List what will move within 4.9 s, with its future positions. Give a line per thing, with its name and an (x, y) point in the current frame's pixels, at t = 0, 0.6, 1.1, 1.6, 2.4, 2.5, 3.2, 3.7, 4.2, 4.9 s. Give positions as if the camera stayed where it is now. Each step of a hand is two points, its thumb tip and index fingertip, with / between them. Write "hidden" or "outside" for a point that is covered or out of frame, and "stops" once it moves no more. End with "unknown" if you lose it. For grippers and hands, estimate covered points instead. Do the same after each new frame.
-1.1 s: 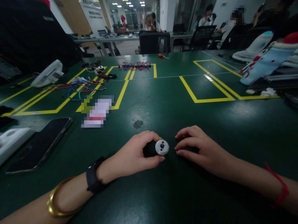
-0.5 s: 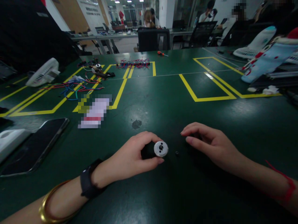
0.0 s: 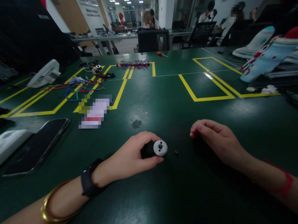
small dark metal gear: (176, 152) (175, 148) (161, 146) (161, 147) (161, 147) (161, 147) (175, 149) (177, 153) stops
right hand: (196, 126)/(191, 133) (178, 152)/(176, 150) (163, 149)/(159, 146) (184, 136)/(187, 141) (185, 132)/(184, 136) (179, 139)/(178, 142) (179, 152)/(175, 150) (182, 156)/(174, 152) (195, 126)/(190, 121) (197, 120)/(193, 119)

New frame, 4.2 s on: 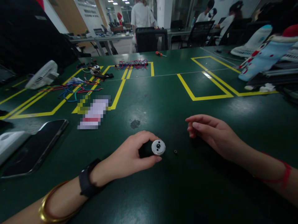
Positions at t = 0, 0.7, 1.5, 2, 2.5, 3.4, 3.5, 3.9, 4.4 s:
small dark metal gear: (176, 152) (176, 152) (168, 141) (159, 146) (159, 146) (159, 146) (158, 144) (174, 147) (176, 150)
right hand: (193, 124)/(188, 120) (195, 119)/(191, 118) (173, 145)/(167, 142) (166, 146)/(168, 150) (193, 127)/(190, 132) (170, 145)/(164, 140) (163, 149)/(157, 143) (178, 149)/(174, 147) (182, 154)/(173, 147)

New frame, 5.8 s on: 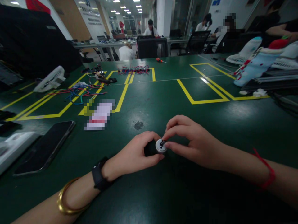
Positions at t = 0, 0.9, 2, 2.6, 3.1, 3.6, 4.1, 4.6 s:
small dark metal gear: (163, 143) (162, 143) (162, 144) (162, 144) (164, 141) (175, 149) (178, 150) (178, 150)
right hand: (169, 144)/(164, 142) (164, 145)/(161, 143) (184, 142)/(181, 143) (178, 156)/(170, 145) (165, 145)/(164, 143) (178, 150)/(177, 150) (183, 148)/(179, 146) (187, 133)/(184, 133)

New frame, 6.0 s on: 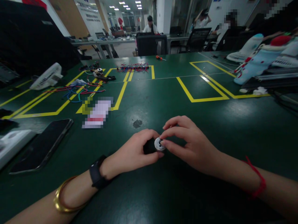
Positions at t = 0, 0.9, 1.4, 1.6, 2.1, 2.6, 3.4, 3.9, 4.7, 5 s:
small dark metal gear: (161, 140) (161, 142) (161, 142) (161, 142) (168, 132) (175, 149) (176, 149) (176, 149) (162, 144) (161, 142)
right hand: (166, 142)/(161, 139) (190, 116)/(181, 125) (175, 136)/(172, 141) (169, 141)/(165, 136) (173, 135)/(170, 133) (178, 150)/(176, 150) (182, 126)/(180, 126) (180, 153)/(179, 147) (169, 147)/(160, 141) (178, 142)/(172, 139)

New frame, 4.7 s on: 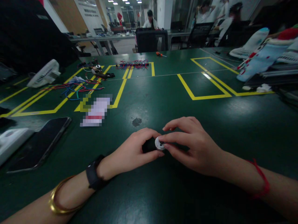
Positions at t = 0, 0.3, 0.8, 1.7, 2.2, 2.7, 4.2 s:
small dark metal gear: (162, 142) (162, 141) (162, 141) (162, 141) (161, 140) (176, 146) (175, 148)
right hand: (169, 146)/(160, 140) (179, 141)/(173, 138) (187, 117)/(185, 119) (178, 137)/(174, 136) (165, 144)/(161, 139) (179, 149)/(177, 147) (178, 152)/(176, 147)

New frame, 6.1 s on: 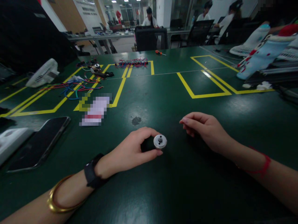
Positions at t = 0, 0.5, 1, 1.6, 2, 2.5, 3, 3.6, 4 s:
small dark metal gear: (160, 140) (160, 140) (169, 132) (176, 145) (177, 146) (177, 146) (177, 146) (173, 137) (160, 139)
right hand: (182, 120)/(181, 124) (171, 137)/(166, 132) (173, 135)/(170, 133) (180, 145)/(177, 147) (180, 137)/(177, 136) (187, 115)/(184, 119) (180, 127)/(176, 128) (176, 141)/(173, 138) (167, 143)/(159, 138)

